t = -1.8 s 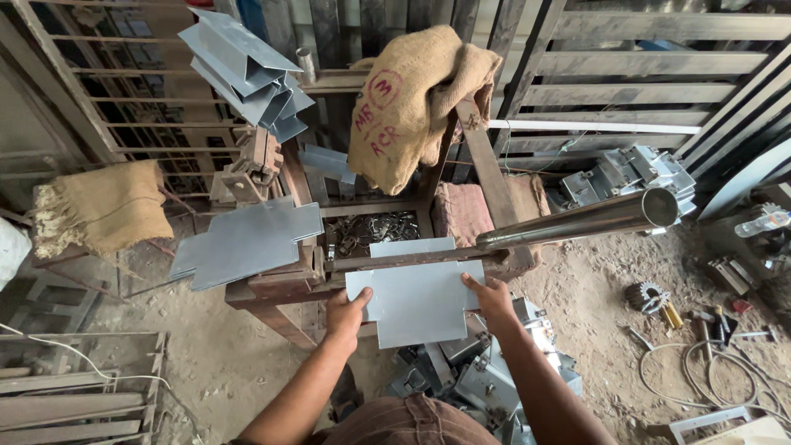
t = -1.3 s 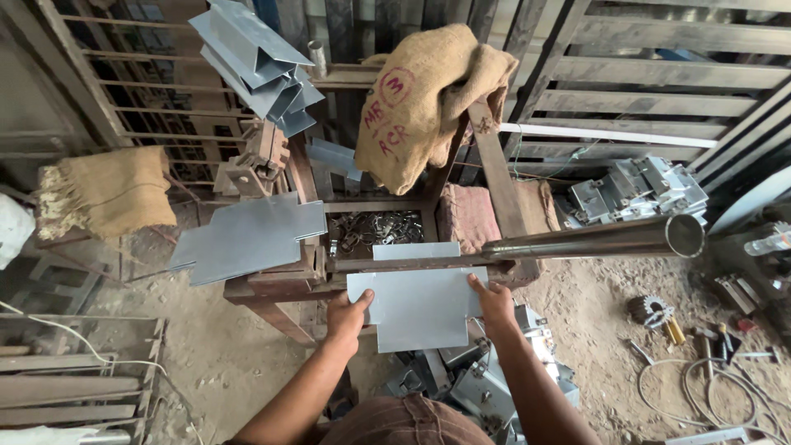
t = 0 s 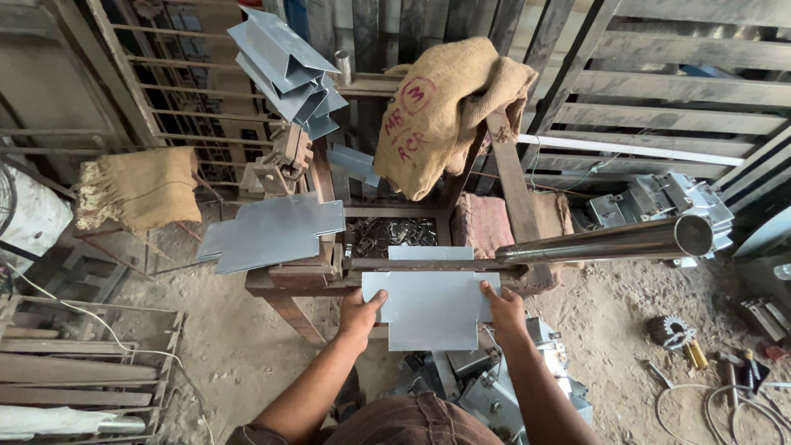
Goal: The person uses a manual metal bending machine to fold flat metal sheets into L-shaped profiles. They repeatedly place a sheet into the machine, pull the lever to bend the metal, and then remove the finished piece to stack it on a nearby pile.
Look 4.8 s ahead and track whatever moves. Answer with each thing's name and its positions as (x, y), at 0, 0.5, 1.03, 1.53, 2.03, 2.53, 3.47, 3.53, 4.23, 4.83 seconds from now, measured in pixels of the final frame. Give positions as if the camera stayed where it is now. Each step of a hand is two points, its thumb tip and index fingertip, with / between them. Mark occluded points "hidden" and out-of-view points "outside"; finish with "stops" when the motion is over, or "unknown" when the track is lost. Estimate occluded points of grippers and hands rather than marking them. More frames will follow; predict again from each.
steel pipe lever of the bending machine: (603, 244) (603, 244) (603, 244) (603, 244) (598, 240) (613, 281) (622, 349) (619, 347) (613, 344) (588, 332)
left hand: (385, 293)/(386, 290) (384, 292)/(385, 291) (382, 293)/(382, 289) (382, 291)/(383, 288) (384, 291)/(384, 294) (442, 363)/(430, 318) (440, 345)/(457, 303) (441, 345)/(458, 303) (444, 347)/(462, 305) (436, 340)/(463, 304)
right hand: (483, 284)/(483, 290) (483, 283)/(481, 286) (481, 282)/(479, 288) (480, 282)/(479, 289) (709, 208)/(646, 197) (670, 198)/(646, 231) (682, 339)/(651, 360) (677, 335)/(647, 351) (576, 355)/(553, 296) (566, 393)/(547, 343)

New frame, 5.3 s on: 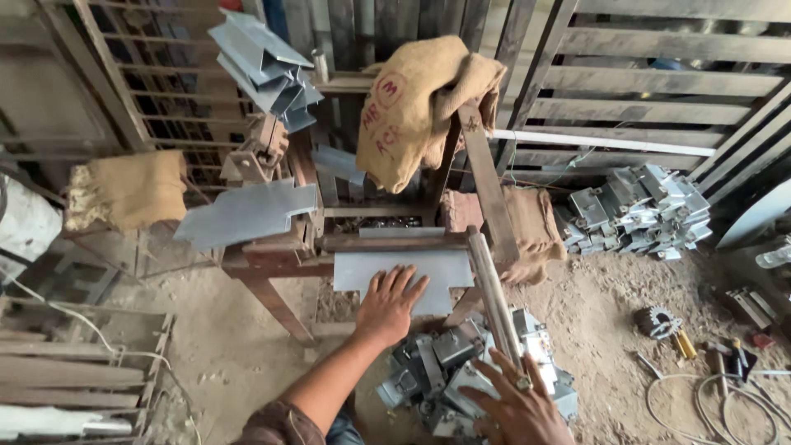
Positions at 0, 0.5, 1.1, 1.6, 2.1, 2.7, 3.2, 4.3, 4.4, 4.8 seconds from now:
notched metal sheet: (403, 272) (406, 274) (402, 271) (406, 237) (409, 224) (407, 275) (378, 250) (379, 252) (381, 256) (437, 319)
steel pipe lever of the bending machine: (498, 315) (495, 327) (505, 332) (524, 177) (492, 133) stops
left hand: (403, 307)/(426, 275) (410, 307)/(428, 274) (408, 309)/(424, 272) (425, 237)/(406, 221) (427, 220)/(405, 198) (399, 275)/(383, 241) (319, 264)/(321, 237) (380, 300)/(384, 297) (381, 300)/(386, 299) (377, 325)/(380, 322)
right hand: (477, 424)/(460, 388) (472, 418)/(465, 408) (522, 392)/(526, 355) (559, 200)/(566, 162) (453, 239)/(481, 223) (447, 307)/(460, 302) (404, 300)/(398, 293) (444, 361)/(445, 353) (451, 362)/(452, 357) (530, 327)/(475, 306)

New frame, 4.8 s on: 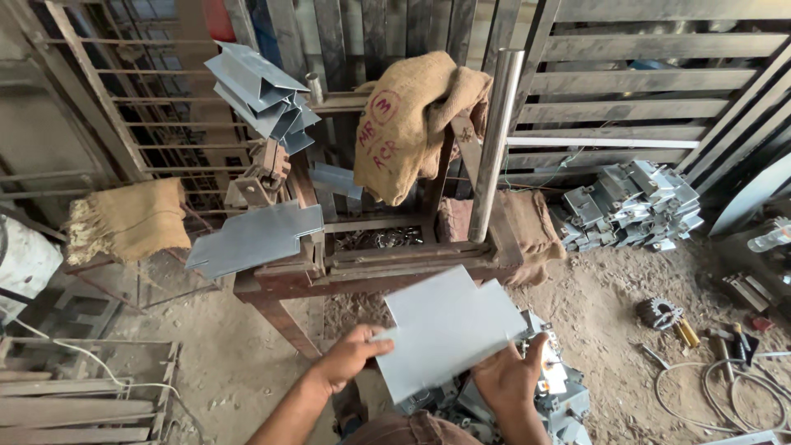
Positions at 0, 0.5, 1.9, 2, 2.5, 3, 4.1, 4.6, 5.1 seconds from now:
notched metal sheet: (450, 331) (425, 325) (421, 312) (418, 306) (421, 299) (414, 289) stops
left hand: (391, 342)/(392, 337) (375, 344)/(383, 348) (372, 323)/(387, 321) (374, 324)/(387, 321) (370, 296)/(384, 297) (365, 279)/(375, 283) (363, 291)/(364, 291) stops
right hand: (543, 333)/(487, 315) (477, 301)/(458, 293) (470, 281)/(450, 279) (469, 277)/(450, 279) (466, 285)/(453, 279) (460, 282)/(451, 282) (458, 281)/(460, 282) stops

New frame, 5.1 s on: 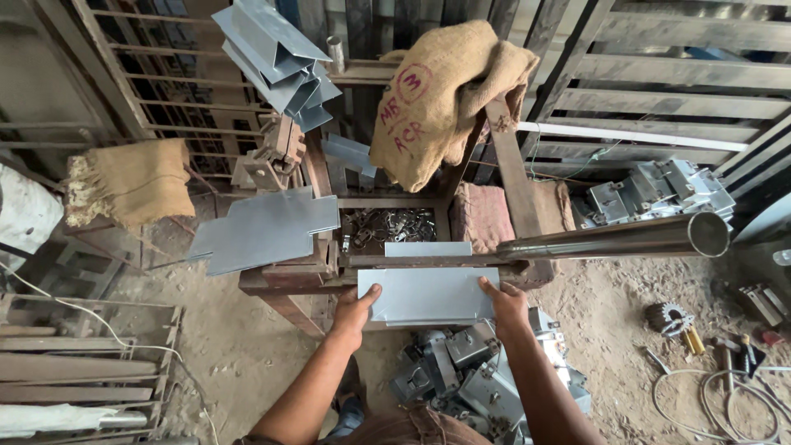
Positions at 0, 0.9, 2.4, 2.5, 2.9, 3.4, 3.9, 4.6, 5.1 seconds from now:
notched metal sheet: (429, 290) (428, 289) (431, 281) (431, 281) (427, 284) (424, 275) (430, 279) stops
steel pipe lever of the bending machine: (613, 241) (613, 241) (615, 240) (628, 250) (639, 288) (599, 378) (579, 355) (536, 363) (534, 357)
left hand: (378, 289)/(380, 284) (378, 286)/(380, 281) (350, 292)/(359, 301) (348, 302)/(353, 308) (465, 334)/(469, 292) (466, 317)/(455, 297) stops
right hand: (482, 280)/(482, 284) (480, 278)/(480, 282) (768, 195)/(693, 205) outside/(710, 183) (689, 194)/(680, 229) (662, 410)/(662, 414) (559, 411)/(561, 393) (523, 437)/(558, 387) (528, 429)/(558, 394)

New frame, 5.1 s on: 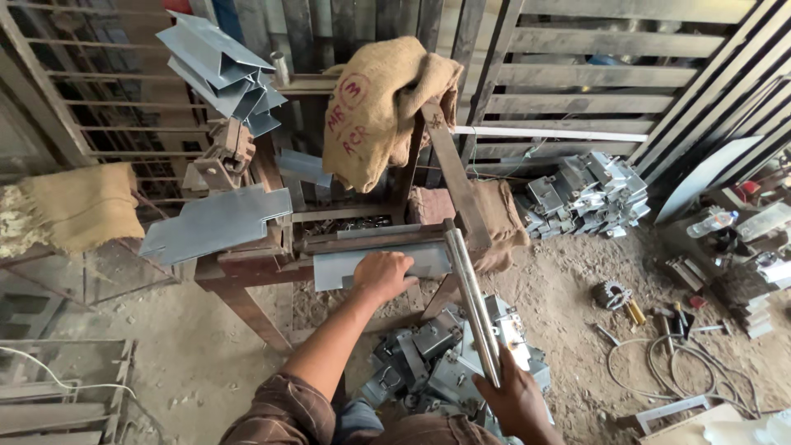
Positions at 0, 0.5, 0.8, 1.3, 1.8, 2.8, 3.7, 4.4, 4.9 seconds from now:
notched metal sheet: (381, 263) (385, 266) (384, 262) (383, 230) (382, 233) (388, 249) (385, 258) (381, 287) (324, 259)
steel pipe lever of the bending machine: (476, 311) (479, 313) (490, 309) (499, 161) (466, 140) stops
left hand: (418, 283)/(405, 271) (418, 282)/(411, 266) (417, 285)/(421, 256) (416, 219)/(409, 205) (418, 223)/(398, 193) (352, 281)/(337, 261) (371, 311)/(379, 314) (332, 358)/(350, 353) (250, 335)/(270, 332)
right hand: (477, 379)/(503, 348) (483, 382)/(502, 356) (531, 367)/(527, 363) (487, 224)/(500, 199) (435, 245)/(438, 240) (403, 296)/(387, 283) (472, 397)/(477, 393) (421, 342)/(397, 320) (347, 283)/(314, 281)

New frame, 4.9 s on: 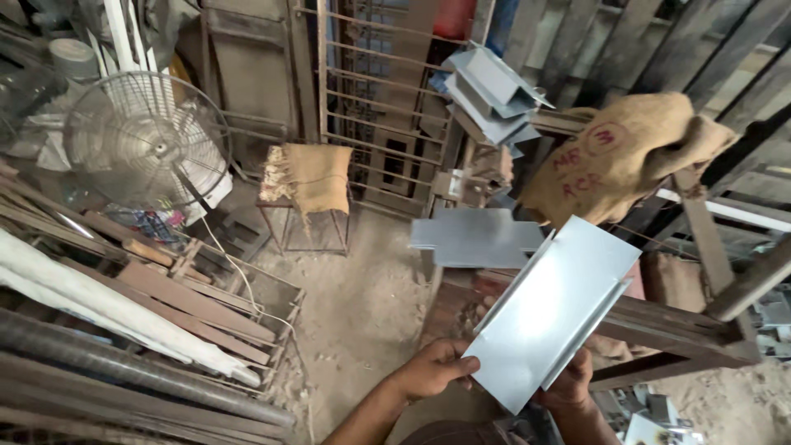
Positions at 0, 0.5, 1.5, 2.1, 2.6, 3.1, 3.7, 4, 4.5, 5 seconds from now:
notched metal sheet: (551, 311) (501, 293) (367, 191) (317, 171) stops
left hand: (477, 360)/(488, 362) (435, 331)/(445, 336) (356, 215)/(362, 216) (328, 193)/(329, 203) (402, 246)/(405, 253) (400, 240)/(406, 237) (417, 247)/(411, 223) (439, 259)/(439, 249) (427, 263)/(430, 248) (411, 238)/(413, 247)
right hand: (577, 348)/(531, 327) (541, 315)/(511, 305) (621, 264)/(597, 248) unknown

